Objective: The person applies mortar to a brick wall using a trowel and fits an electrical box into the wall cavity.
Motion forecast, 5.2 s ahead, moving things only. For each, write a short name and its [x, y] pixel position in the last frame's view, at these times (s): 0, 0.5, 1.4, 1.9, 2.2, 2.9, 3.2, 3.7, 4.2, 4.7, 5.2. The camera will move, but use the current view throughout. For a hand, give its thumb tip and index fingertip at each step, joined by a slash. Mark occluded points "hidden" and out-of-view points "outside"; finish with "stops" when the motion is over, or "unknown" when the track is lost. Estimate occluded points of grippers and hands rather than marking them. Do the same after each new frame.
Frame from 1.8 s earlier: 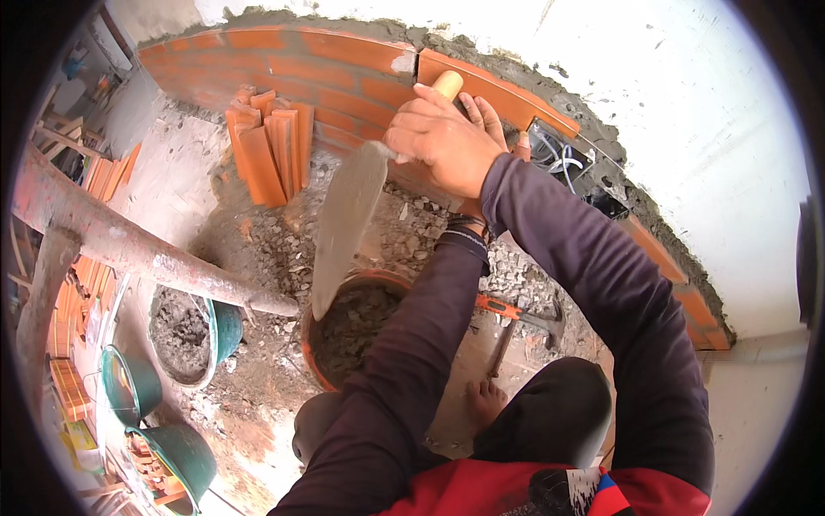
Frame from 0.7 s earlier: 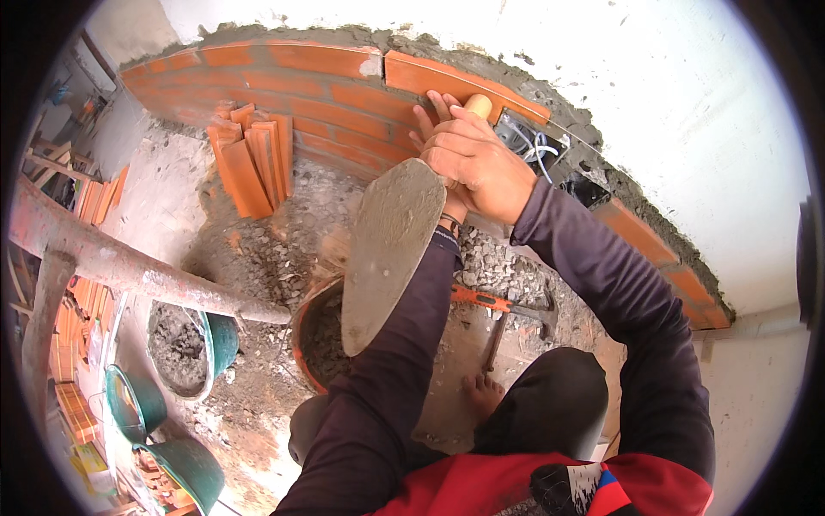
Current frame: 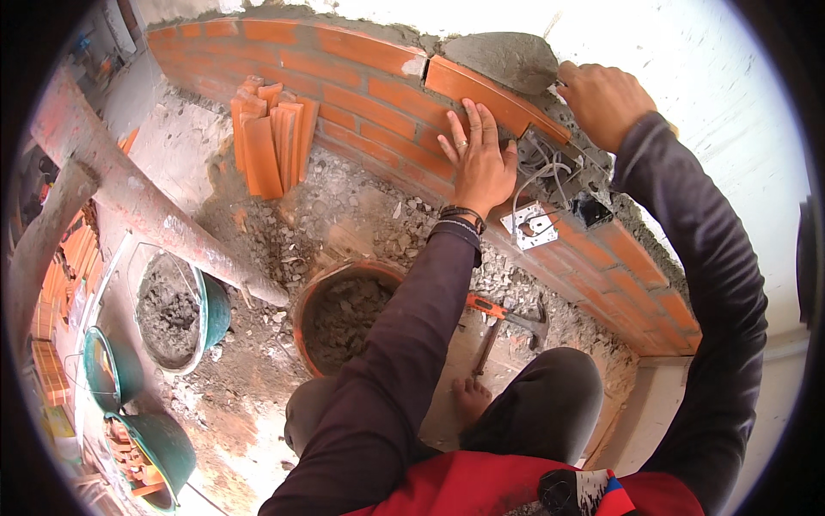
steel trowel with wooden handle: [518, 61] [510, 46] [456, 173] [431, 148] [443, 156] [429, 153] [451, 160] [483, 184] [496, 199] [499, 200] [444, 248]
left hand: [510, 149]/[478, 106] [512, 146]/[479, 106] [348, 111]/[339, 102] [336, 149]/[322, 120] [297, 193]/[286, 170] [313, 198]/[299, 178] [317, 202]/[302, 184] [329, 207]/[313, 186] [335, 209]/[322, 186] [339, 216]/[328, 190] [346, 422]/[341, 395]
right hand: [565, 86]/[577, 82] [554, 63]/[562, 57] [468, 233]/[466, 231] [414, 203]/[420, 196] [427, 216]/[429, 207] [416, 207]/[419, 197] [439, 221]/[438, 212] [469, 243]/[466, 232] [481, 260]/[476, 248] [484, 254]/[477, 247] [490, 291]/[491, 276]

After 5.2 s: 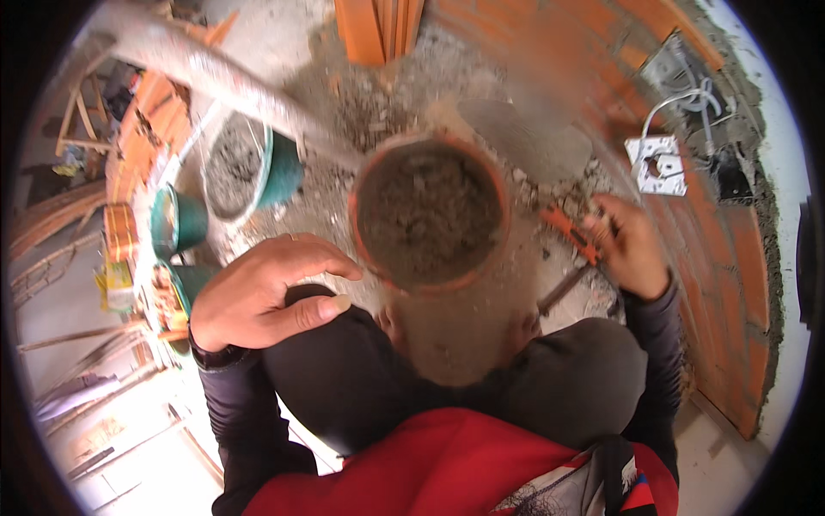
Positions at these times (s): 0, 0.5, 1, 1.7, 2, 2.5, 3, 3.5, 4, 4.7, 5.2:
steel trowel with wooden handle: [544, 147] [530, 179] [458, 229] [444, 214] [442, 239] [454, 223] [587, 13] [588, 7] [594, 20] [560, 3] [581, 4]
left hand: [339, 313]/[352, 279] [304, 375]/[328, 345] [290, 392]/[313, 358] [290, 392]/[311, 360] [291, 392]/[313, 358] [300, 376]/[316, 344] [314, 363]/[337, 338] [314, 364]/[337, 339] [307, 368]/[328, 343] stops
right hand: [586, 220]/[593, 202] [576, 188]/[586, 164] [501, 232]/[522, 217] [482, 223]/[498, 205] [479, 242]/[502, 233] [510, 257]/[515, 240] [644, 67]/[638, 73] [630, 50]/[637, 62] [633, 84]/[639, 88] [602, 47]/[606, 55] [608, 53]/[608, 62]

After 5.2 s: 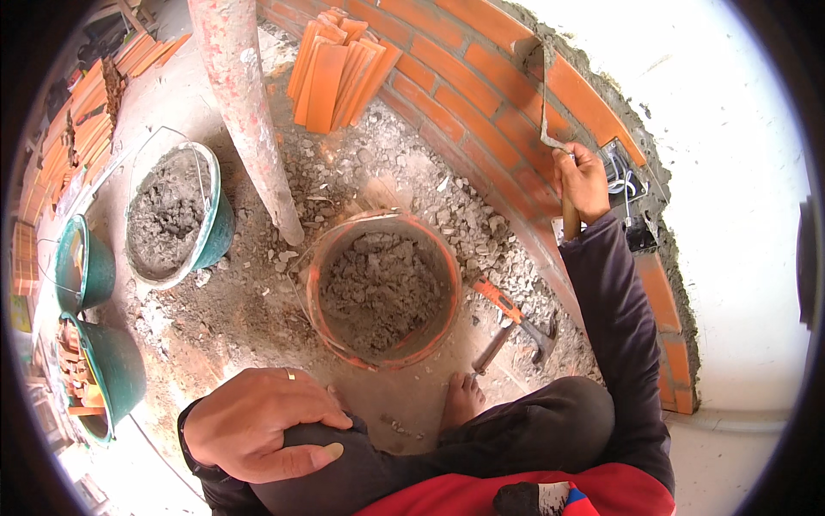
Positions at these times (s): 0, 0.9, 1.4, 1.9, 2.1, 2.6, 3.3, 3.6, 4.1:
steel trowel with wooden handle: [543, 110] [518, 109] [539, 112] [514, 152] [545, 111] [533, 115] [531, 109] [510, 117] [545, 107]
right hand: [555, 152]/[552, 158] [526, 162]/[523, 165] [561, 163]/[559, 163] [546, 204]/[543, 210] [551, 159]/[547, 166] [545, 158]/[544, 168] [542, 156]/[538, 161] [517, 180]/[517, 180] [523, 164]/[526, 158]

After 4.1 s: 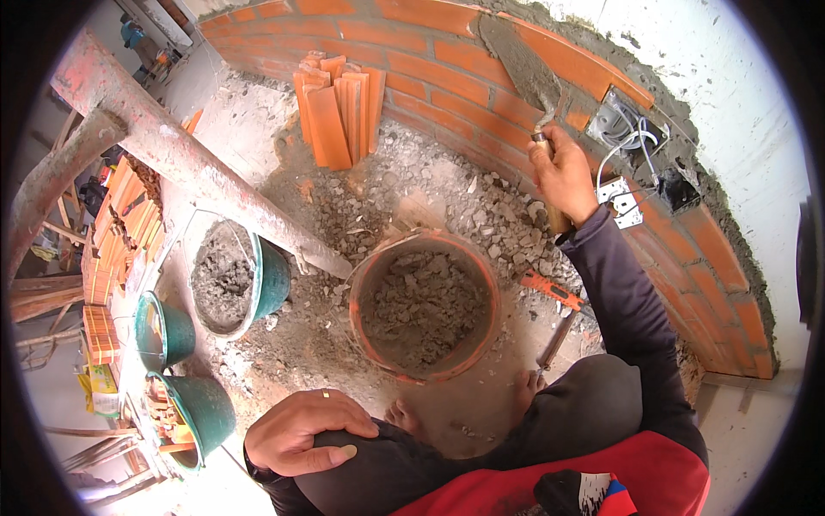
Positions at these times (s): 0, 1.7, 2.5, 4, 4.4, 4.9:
steel trowel with wooden handle: [531, 77] [534, 88] [496, 103] [497, 70] [524, 102] [507, 87]
right hand: [530, 146]/[534, 138] [536, 148]/[541, 166] [515, 158]/[521, 168] [525, 117]/[530, 133] [545, 159]/[550, 167] [531, 139]/[536, 142]

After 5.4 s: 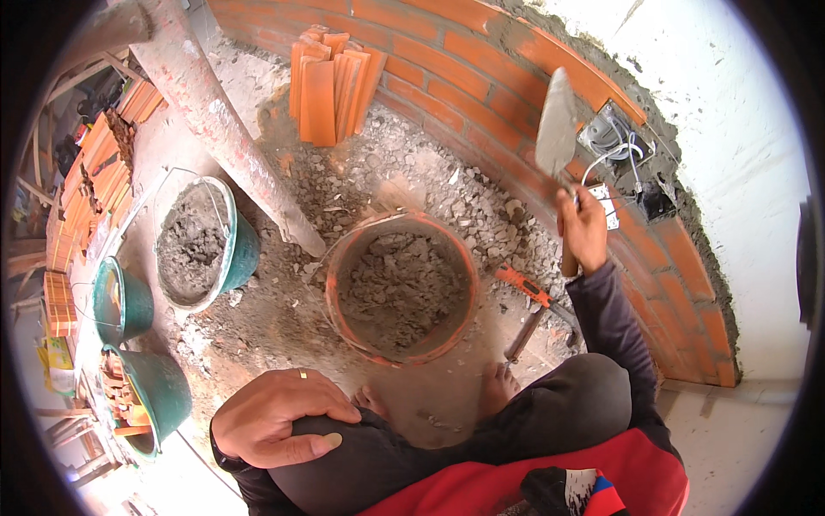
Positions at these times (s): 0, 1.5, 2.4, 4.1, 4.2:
steel trowel with wooden handle: [557, 135] [582, 8] [614, 33] [676, 98] [705, 86]
left hand: [334, 446]/[353, 417] [370, 449]/[375, 418] [364, 442]/[379, 411] [378, 427]/[381, 404] [366, 436]/[374, 411]
right hand: [560, 199]/[558, 202] [626, 35]/[641, 48] [654, 48]/[672, 66] [730, 141]/[738, 155] [748, 145]/[754, 151]

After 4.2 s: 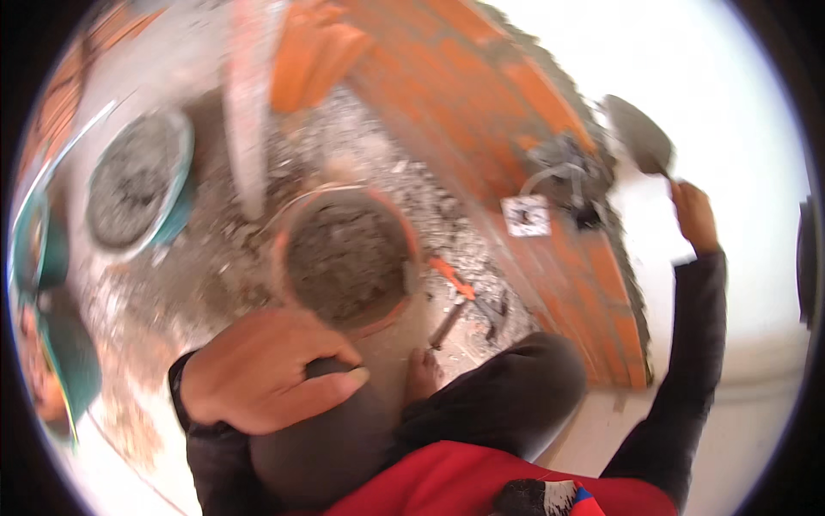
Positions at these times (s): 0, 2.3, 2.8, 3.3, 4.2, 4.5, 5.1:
steel trowel with wooden handle: [646, 142] outside outside outside [576, 116] [540, 69] [591, 135]
right hand: [671, 189]/[676, 195] outside outside outside [605, 149]/[605, 171] [573, 88]/[575, 109] [626, 161]/[621, 180]

